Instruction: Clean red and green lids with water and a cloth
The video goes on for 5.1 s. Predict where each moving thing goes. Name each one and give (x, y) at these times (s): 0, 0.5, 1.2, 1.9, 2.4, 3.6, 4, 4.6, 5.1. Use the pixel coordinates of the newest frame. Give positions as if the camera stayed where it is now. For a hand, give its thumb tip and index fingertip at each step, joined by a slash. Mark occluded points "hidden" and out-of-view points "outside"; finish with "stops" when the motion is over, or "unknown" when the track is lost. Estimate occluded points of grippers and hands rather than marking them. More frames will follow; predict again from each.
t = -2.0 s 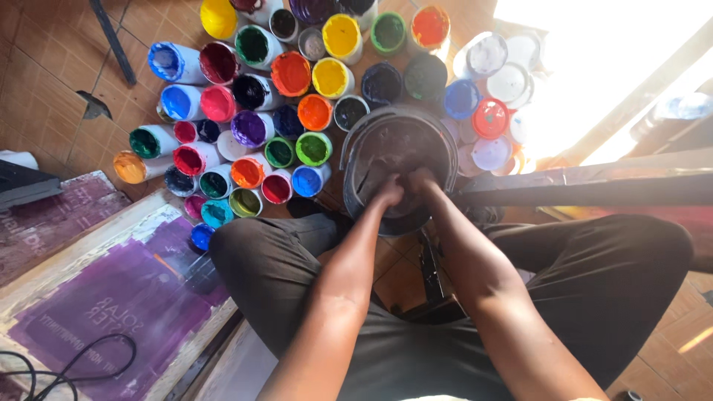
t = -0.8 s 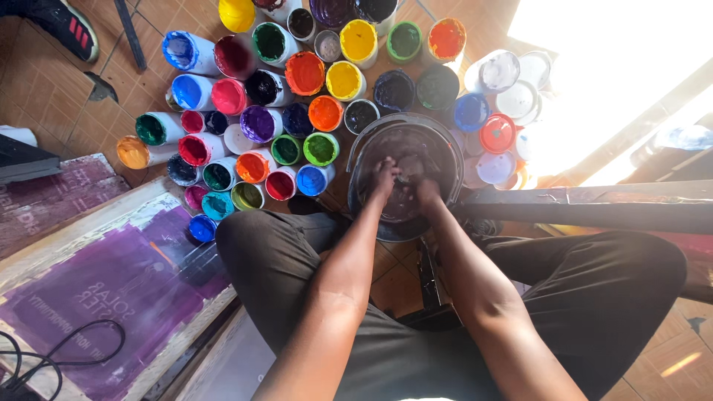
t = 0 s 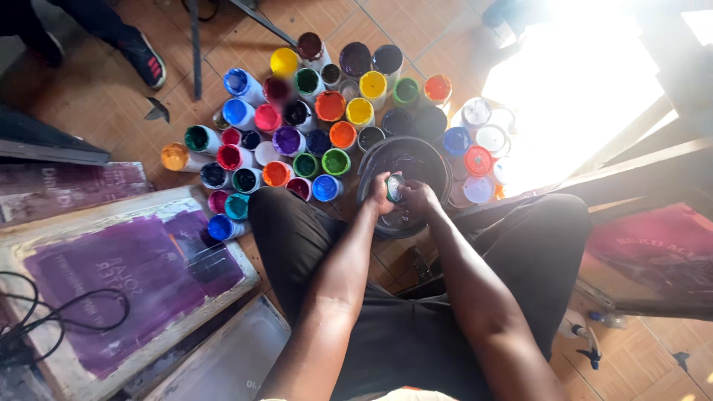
green plastic lid: (394, 187) (389, 198) (393, 204) (385, 197) (392, 190) (390, 196) (389, 192) stops
left hand: (391, 171)/(403, 171) (391, 177)/(394, 177) (400, 187)/(394, 176) (375, 179)/(388, 172) (384, 172)/(397, 164) (388, 175)/(399, 171) (382, 169)/(399, 163) (383, 165)/(398, 157) (381, 164)/(395, 155)
right hand: (397, 184)/(401, 181) (400, 202)/(398, 185) (393, 204)/(397, 186) (394, 201)/(393, 187) (397, 201)/(397, 184) (389, 201)/(388, 179) (388, 200)/(390, 175) (390, 200)/(387, 175) (391, 199)/(393, 171)

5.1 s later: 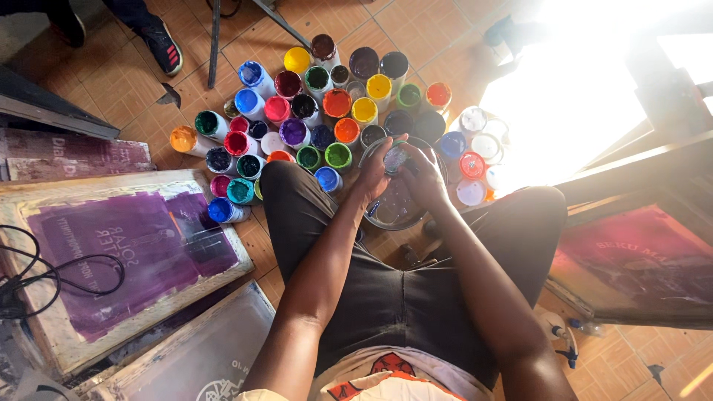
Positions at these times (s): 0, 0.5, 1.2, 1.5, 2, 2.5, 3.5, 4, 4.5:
right hand: (399, 169)/(402, 143) (399, 166)/(403, 141) (397, 167)/(398, 143) (397, 165)/(400, 140) (396, 173)/(391, 150) (401, 171)/(398, 146) (396, 166)/(396, 146) (395, 167)/(395, 147) (394, 168)/(390, 152)

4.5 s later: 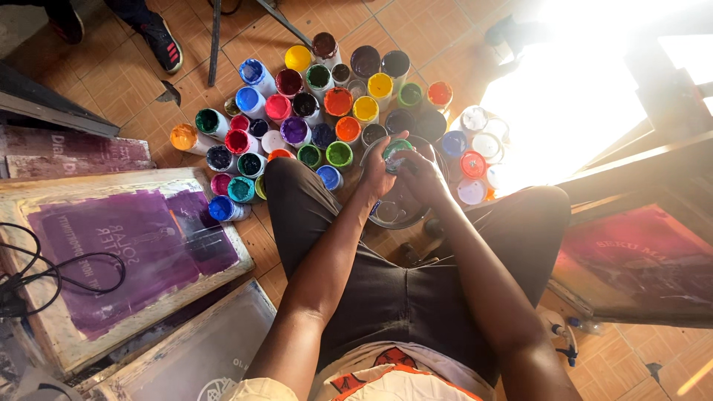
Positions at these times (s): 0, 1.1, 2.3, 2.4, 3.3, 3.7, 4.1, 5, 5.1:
green plastic lid: (397, 155) (403, 153) (405, 161) (404, 162) (404, 162) (403, 163) (406, 167) (408, 160) (407, 160)
small dark wet cloth: (401, 164) (402, 164) (415, 171) (415, 172) hidden hidden hidden hidden hidden
left hand: (389, 136)/(405, 130) (396, 134)/(412, 127) (395, 140)/(411, 133) (394, 141)/(410, 135) (395, 145)/(407, 138) (398, 143)/(410, 138) (403, 147)/(414, 144) (405, 145)/(413, 135) (404, 145)/(413, 135)
right hand: (398, 166)/(393, 151) (400, 168)/(398, 153) (409, 173)/(414, 147) (407, 173)/(411, 151) (407, 173)/(408, 160) (409, 175)/(406, 151) (405, 176)/(403, 153) (411, 170)/(410, 154) (410, 170)/(408, 152)

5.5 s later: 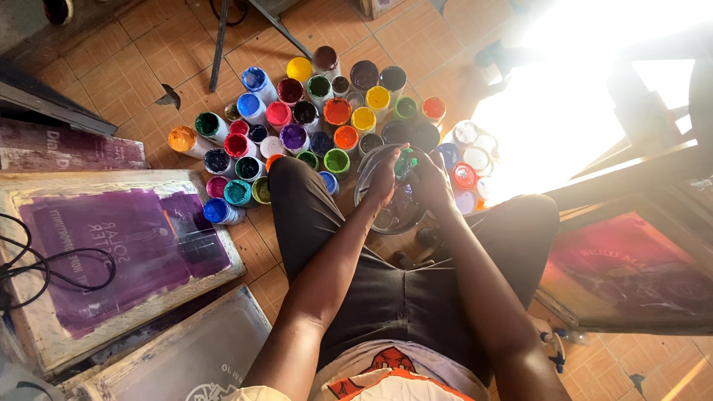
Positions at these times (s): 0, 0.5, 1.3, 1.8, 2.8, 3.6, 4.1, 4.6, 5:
left hand: (399, 148)/(408, 140) (397, 147)/(407, 137) (394, 148)/(406, 136) (394, 152)/(407, 138) (392, 144)/(405, 138) (391, 141)/(400, 145) (398, 146)/(404, 145) (395, 146)/(403, 148) (395, 148)/(403, 155)
right hand: (407, 173)/(410, 152) (410, 170)/(412, 152) (411, 168)/(412, 152) (409, 170)/(407, 164) (403, 171)/(402, 162) (402, 170)/(400, 163) (406, 179)/(400, 173) stops

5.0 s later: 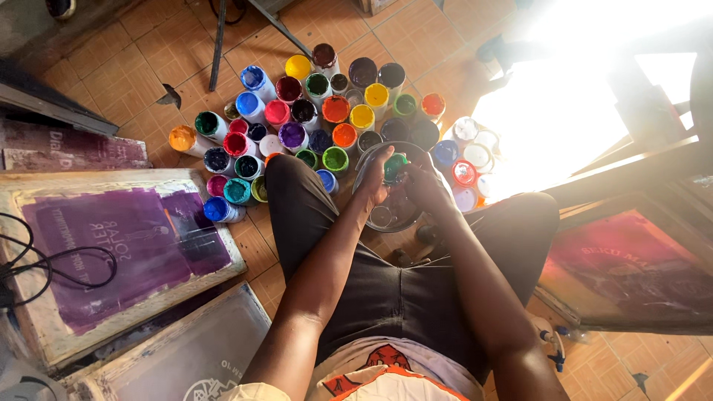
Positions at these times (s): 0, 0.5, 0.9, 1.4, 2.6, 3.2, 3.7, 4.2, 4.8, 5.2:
left hand: (392, 146)/(401, 153) (395, 145)/(402, 146) (396, 145)/(400, 147) (388, 142)/(398, 150) (377, 140)/(397, 141) (386, 141)/(400, 143) (391, 144)/(406, 144) (375, 136)/(393, 136) (399, 141)/(409, 140) (394, 141)/(406, 141)
right hand: (406, 180)/(399, 169) (400, 184)/(393, 171) (399, 187)/(393, 175) (402, 180)/(401, 168) (406, 175)/(398, 162) (393, 188)/(389, 172) (397, 191)/(391, 174) (402, 178)/(403, 169) (392, 180)/(391, 174) (398, 172)/(396, 164)

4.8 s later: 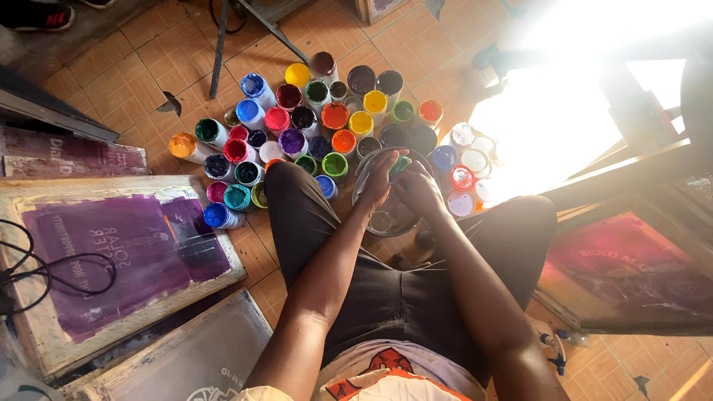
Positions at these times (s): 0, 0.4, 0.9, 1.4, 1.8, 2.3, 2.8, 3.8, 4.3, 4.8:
green plastic lid: (399, 166) (394, 165) (385, 163) (386, 165) (392, 163) (401, 166) (393, 161) (398, 171) (388, 164) (391, 164)
left hand: (397, 146)/(406, 145) (391, 146)/(403, 146) (374, 143)/(389, 144) (377, 144)/(392, 144) (387, 148)/(399, 143) (397, 151)/(403, 150) (388, 145)/(401, 143) (393, 151)/(408, 152) (372, 141)/(388, 151) (384, 155)/(384, 157)
right hand: (390, 185)/(389, 178) (396, 177)/(394, 169) (418, 166)/(418, 160) (401, 174)/(397, 167) (392, 180)/(388, 174) (393, 180)/(394, 181) (389, 171)/(390, 171) (400, 166)/(404, 168) (400, 176)/(399, 171) (395, 169)/(407, 153)

